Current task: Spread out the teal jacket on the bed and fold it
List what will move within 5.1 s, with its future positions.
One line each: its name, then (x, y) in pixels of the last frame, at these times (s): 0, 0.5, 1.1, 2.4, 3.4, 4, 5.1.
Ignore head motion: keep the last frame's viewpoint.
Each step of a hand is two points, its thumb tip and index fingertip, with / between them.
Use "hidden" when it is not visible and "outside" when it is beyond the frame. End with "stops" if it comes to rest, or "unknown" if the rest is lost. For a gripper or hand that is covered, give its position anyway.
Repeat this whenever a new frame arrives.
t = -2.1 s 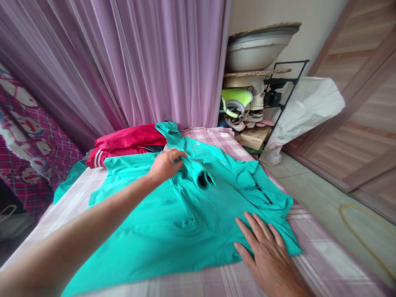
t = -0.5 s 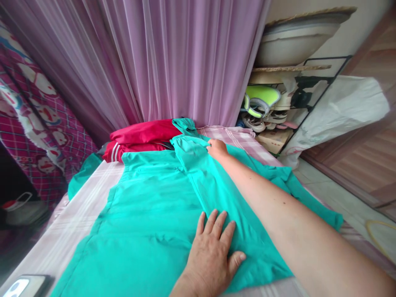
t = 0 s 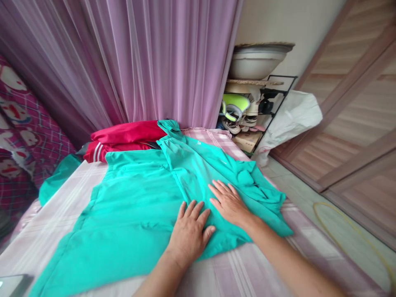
teal jacket: (170, 198) (173, 197) (175, 199) (181, 198) (183, 198) (186, 198) (186, 192)
left hand: (214, 229)/(210, 212) (208, 228)/(207, 210) (142, 246)/(142, 222) (120, 245)/(113, 226) (122, 250)/(119, 230) (116, 248)/(108, 232) (79, 238)/(86, 224)
right hand: (210, 197)/(206, 185) (230, 209)/(227, 195) (202, 225)/(202, 205) (211, 233)/(208, 213) (241, 221)/(239, 207) stops

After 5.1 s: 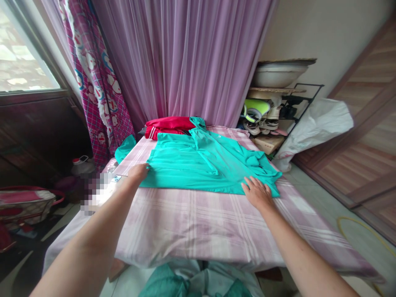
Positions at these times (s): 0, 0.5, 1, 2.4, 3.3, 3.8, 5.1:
left hand: (148, 169)/(149, 166) (151, 168)/(150, 164) (181, 178)/(177, 169) (156, 178)/(155, 171) (156, 179)/(154, 171) (155, 178)/(154, 172) (159, 184)/(159, 182)
right hand: (243, 184)/(244, 178) (244, 184)/(245, 179) (237, 176)/(239, 169) (247, 183)/(246, 177) (247, 183)/(246, 177) (246, 183)/(246, 177) (267, 182)/(273, 178)

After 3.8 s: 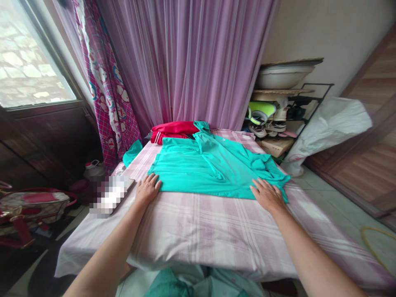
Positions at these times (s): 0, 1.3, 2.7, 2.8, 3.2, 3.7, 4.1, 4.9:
left hand: (160, 182)/(159, 176) (164, 187)/(164, 185) (177, 185)/(177, 179) (177, 185)/(177, 179) (177, 185)/(177, 179) (178, 175)/(175, 178) (216, 156)/(217, 156) (213, 142)/(213, 146)
right hand: (253, 188)/(252, 181) (275, 187)/(281, 182) (262, 185)/(260, 178) (259, 189)/(258, 182) (255, 173)/(252, 170) (265, 167)/(263, 168) (270, 167)/(266, 167) (266, 165)/(263, 167)

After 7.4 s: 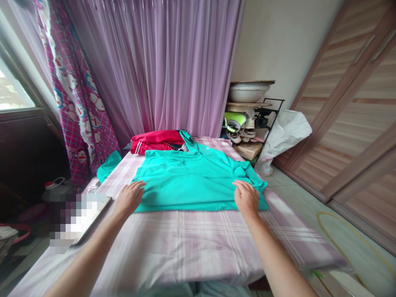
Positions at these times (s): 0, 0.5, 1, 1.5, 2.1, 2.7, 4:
left hand: (142, 190)/(146, 185) (165, 191)/(161, 182) unknown
right hand: (238, 188)/(231, 184) (196, 190)/(198, 182) (216, 185)/(219, 178) (185, 183)/(187, 178) (238, 193)/(236, 185) (214, 196)/(213, 188) (214, 195)/(213, 189)

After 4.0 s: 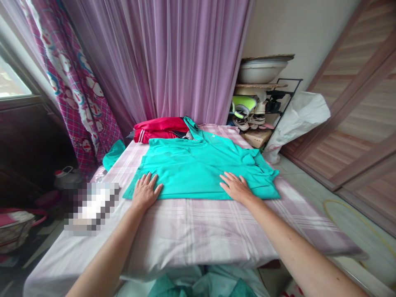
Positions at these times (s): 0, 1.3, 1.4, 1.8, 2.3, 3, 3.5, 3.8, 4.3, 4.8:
right hand: (221, 183)/(220, 177) (243, 182)/(240, 175) (240, 174)/(237, 166) (227, 184)/(225, 176) (232, 183)/(229, 179) (233, 183)/(229, 179) (234, 184)/(229, 180) (234, 184)/(229, 179) (234, 185)/(229, 180) (209, 160)/(206, 160)

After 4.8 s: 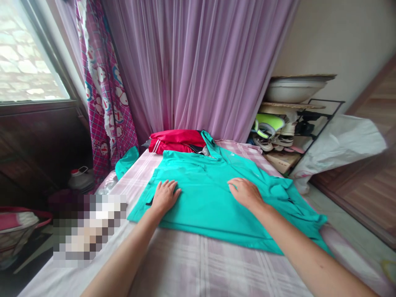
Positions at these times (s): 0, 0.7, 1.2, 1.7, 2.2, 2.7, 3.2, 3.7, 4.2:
right hand: (230, 185)/(225, 184) (174, 155)/(174, 154) (171, 159)/(168, 158) (165, 163)/(165, 160) (202, 162)/(201, 159) (208, 155)/(209, 157) (202, 161)/(200, 160) (190, 165)/(190, 161) (190, 153)/(190, 154)

